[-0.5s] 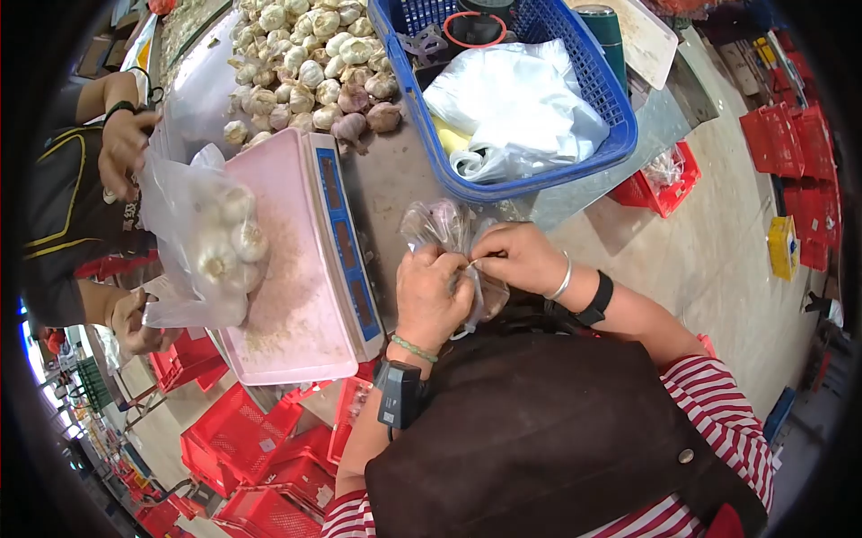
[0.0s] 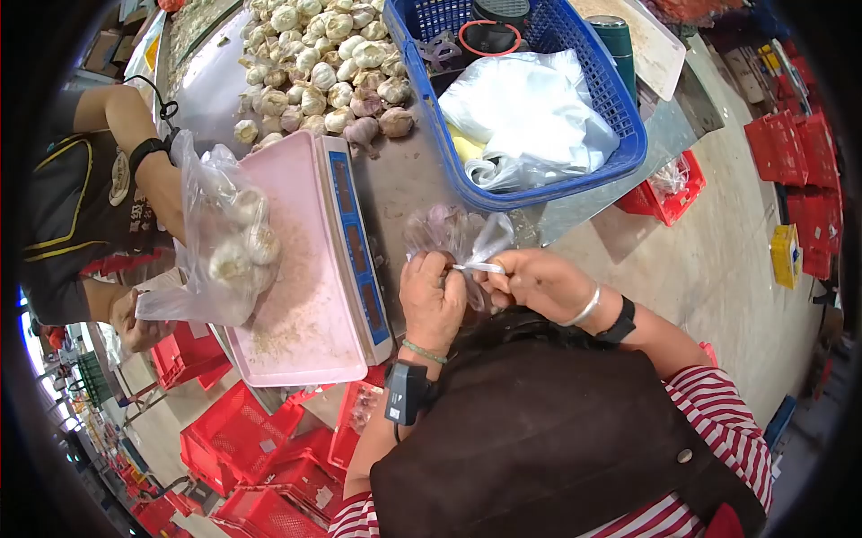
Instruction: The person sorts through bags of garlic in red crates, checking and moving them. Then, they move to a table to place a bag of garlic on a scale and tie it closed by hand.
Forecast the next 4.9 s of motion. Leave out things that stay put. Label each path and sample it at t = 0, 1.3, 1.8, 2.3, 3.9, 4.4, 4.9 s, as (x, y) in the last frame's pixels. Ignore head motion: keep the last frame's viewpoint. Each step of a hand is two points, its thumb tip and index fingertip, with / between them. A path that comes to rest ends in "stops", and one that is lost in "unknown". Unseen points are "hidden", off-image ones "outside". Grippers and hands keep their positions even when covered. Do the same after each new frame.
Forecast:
clear plastic bag of garlic: (458, 249) (469, 264) (444, 261) (434, 245) hidden hidden hidden
left hand: (450, 273)/(450, 266) (426, 244)/(430, 254) (370, 225)/(389, 234) (375, 208)/(392, 213) unknown
right hand: (504, 279)/(501, 283) (505, 232)/(497, 221) (517, 224)/(516, 209) (487, 261)/(475, 234) unknown

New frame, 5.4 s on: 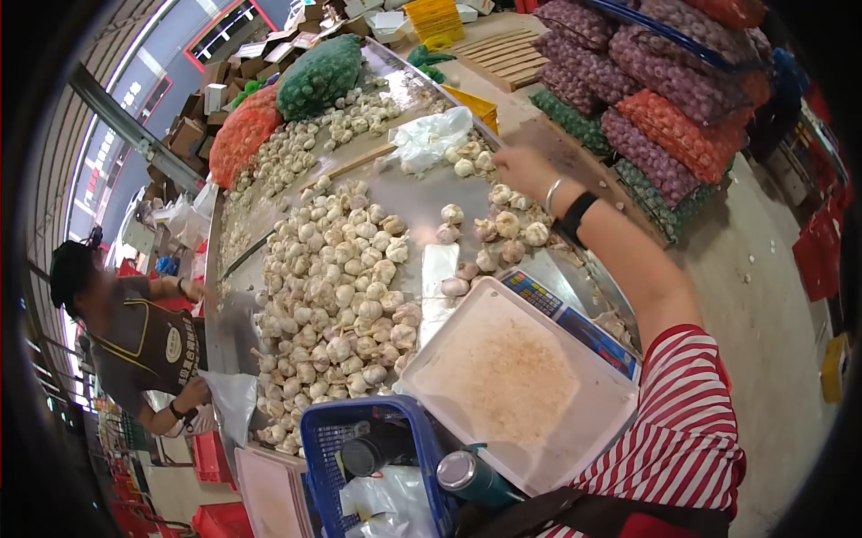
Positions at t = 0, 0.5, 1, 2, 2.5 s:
clear plastic bag of garlic: hidden (339, 518) (350, 527) outside outside
white garlic bulb: hidden (472, 211) (466, 410) hidden hidden
left hand: (357, 525)/(346, 523) (349, 536)/(337, 531) (342, 537)/(337, 536) outside outside
right hand: (503, 172)/(494, 161) (474, 205)/(474, 201) (457, 430)/(442, 365) outside outside

